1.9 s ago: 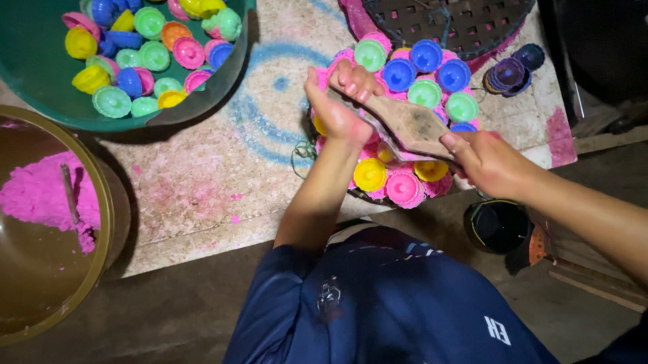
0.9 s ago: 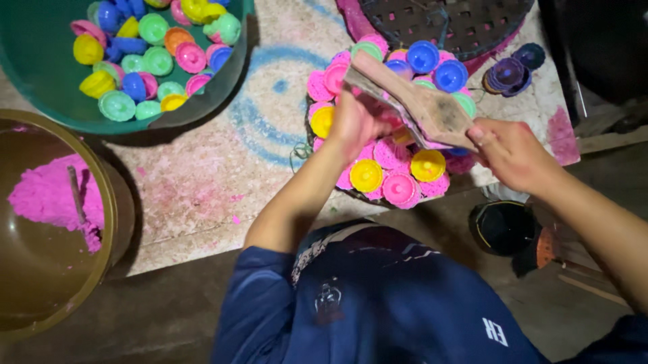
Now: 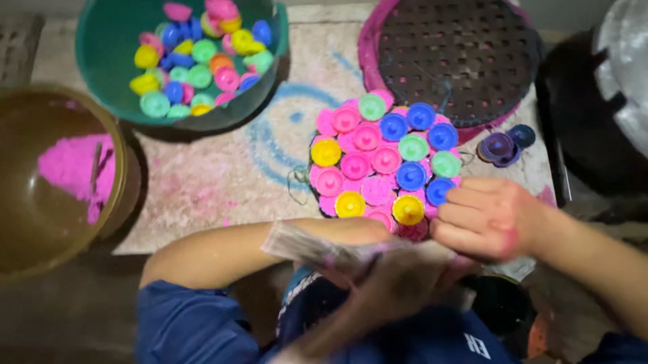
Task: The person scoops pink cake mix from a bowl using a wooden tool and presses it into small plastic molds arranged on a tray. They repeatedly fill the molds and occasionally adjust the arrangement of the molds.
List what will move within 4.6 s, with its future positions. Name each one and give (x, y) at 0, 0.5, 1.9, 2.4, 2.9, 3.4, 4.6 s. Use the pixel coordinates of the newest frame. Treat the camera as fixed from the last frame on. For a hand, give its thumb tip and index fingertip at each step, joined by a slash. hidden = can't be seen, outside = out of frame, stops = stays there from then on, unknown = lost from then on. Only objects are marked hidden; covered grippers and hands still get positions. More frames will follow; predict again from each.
wooden dough press with plunger: (390, 278) (273, 270) outside outside outside outside outside
thin wooden scraper stick: (96, 168) (96, 168) hidden hidden hidden (30, 182) outside
lump of pink cake mix: (79, 169) (79, 169) (88, 197) (59, 193) (64, 193) (24, 221) (26, 204)
left hand: (405, 296)/(434, 282) (238, 262)/(245, 247) (16, 241)/(13, 232) outside outside outside outside
right hand: (430, 270)/(440, 229) (344, 269)/(357, 255) (70, 208)/(69, 196) (51, 239)/(22, 230) (44, 251)/(22, 240) outside/(2, 186) outside

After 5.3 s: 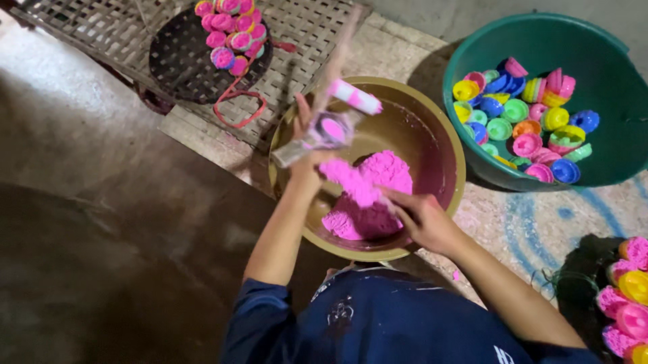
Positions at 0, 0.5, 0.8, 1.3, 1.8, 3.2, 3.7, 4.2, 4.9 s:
wooden dough press with plunger: (329, 123) (472, 202) (537, 288) outside outside outside outside outside outside
left hand: (346, 127)/(314, 91) (422, 251)/(445, 233) (505, 301)/(506, 274) outside outside outside outside outside outside
right hand: (393, 212)/(383, 192) (546, 184)/(484, 137) (625, 342)/(647, 300) outside outside outside outside outside outside

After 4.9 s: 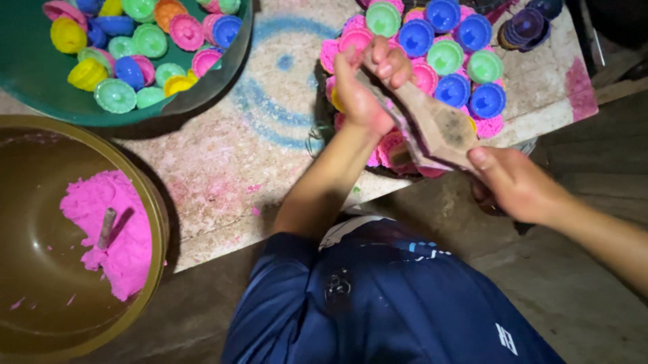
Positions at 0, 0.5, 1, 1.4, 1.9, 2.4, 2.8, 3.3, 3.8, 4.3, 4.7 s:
wooden dough press with plunger: (433, 126) (439, 117) (471, 104) (433, 113) (499, 33) (506, 37) (429, 76) (408, 71) (410, 69) (433, 59) (459, 89)
left hand: (345, 40)/(373, 60) (360, 26)/(382, 47) (390, 153)/(405, 115) (357, 31)/(376, 18) (388, 125)/(388, 116) (377, 116)/(379, 109) (349, 1)/(364, 23) (338, 5)/(346, 29) (345, 0)/(350, 24) (380, 75)/(367, 51) (390, 137)/(397, 81)
right hand: (475, 148)/(475, 177) (485, 141)/(481, 163) (510, 141)/(496, 156) (479, 112)/(472, 154) (552, 52)/(516, 102) (559, 63)/(519, 119) (467, 86)/(471, 124) (443, 86)/(453, 102) (447, 82)/(456, 95) (466, 82)/(468, 103) (503, 144)/(481, 121)

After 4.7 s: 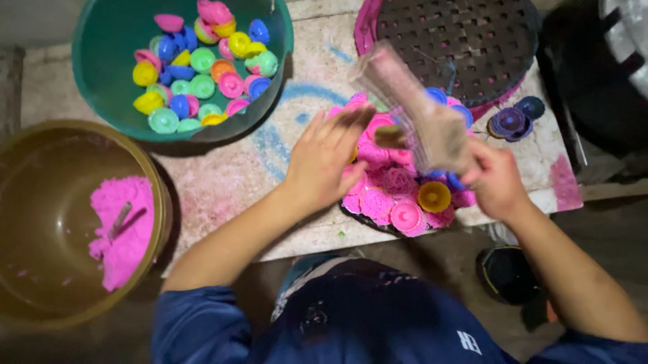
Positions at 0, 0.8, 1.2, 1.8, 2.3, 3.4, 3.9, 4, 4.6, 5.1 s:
wooden dough press with plunger: (430, 131) outside outside outside outside (1, 234) outside outside (58, 257) (28, 267)
thin wooden scraper stick: (119, 220) (119, 220) (132, 234) (151, 256) (167, 276) (32, 222) (98, 216) (112, 240) (122, 231) (114, 236)
lump of pink cake mix: (124, 227) (124, 227) (124, 227) (139, 231) (136, 239) (144, 239) stops
left hand: (368, 158)/(372, 113) outside/(116, 350) outside/(14, 323) outside outside (21, 244)/(18, 230) (25, 242)/outside (10, 236)/outside (63, 262)/(61, 236) (45, 280)/(7, 243)
right hand: (460, 176)/(451, 161) outside outside (99, 269)/(109, 261) (147, 287)/(138, 285) (59, 258)/outside (77, 251)/(52, 228) (84, 268)/(64, 247) (38, 277)/(0, 274) (19, 292)/(15, 283)

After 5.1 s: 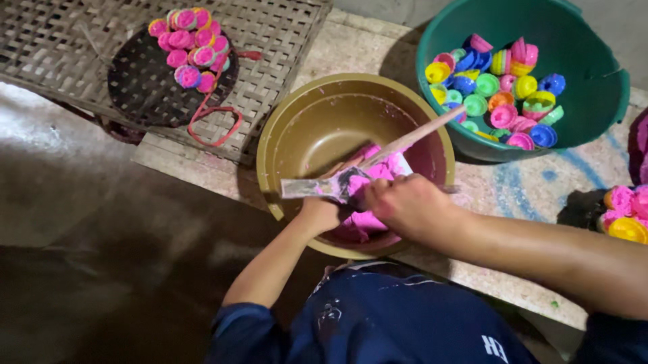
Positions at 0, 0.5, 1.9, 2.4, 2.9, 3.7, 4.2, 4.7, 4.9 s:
wooden dough press with plunger: (354, 180) (317, 141) outside outside outside outside outside outside outside
thin wooden scraper stick: (410, 189) (354, 185) (401, 216) stops
left hand: (351, 195)/(361, 156) (336, 152)/(311, 117) (647, 348)/outside outside outside outside outside outside outside
right hand: (382, 201)/(382, 193) (376, 204)/(363, 178) outside outside outside outside outside outside outside

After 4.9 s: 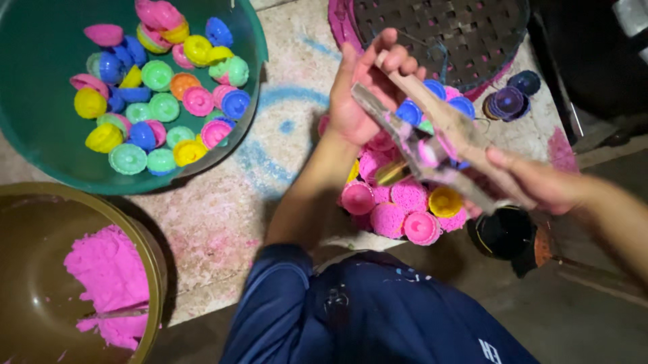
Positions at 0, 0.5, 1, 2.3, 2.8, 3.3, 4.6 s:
wooden dough press with plunger: (440, 147) (418, 102) (412, 101) (442, 80) (390, 229) outside outside
lump of pink cake mix: (111, 281) (111, 281) (111, 281) (111, 281) (111, 281) (111, 281) (96, 288)
left hand: (344, 45)/(391, 38) (323, 41)/(342, 52) (321, 36)/(341, 49) (387, 90)/(386, 84) (353, 177)/(355, 128) (113, 331)/(100, 276) outside
right hand: (490, 147)/(460, 164) (453, 113)/(465, 157) (450, 109)/(460, 149) (478, 108)/(469, 132) (430, 244)/(432, 194) outside/(302, 339) (109, 287)/(105, 279)

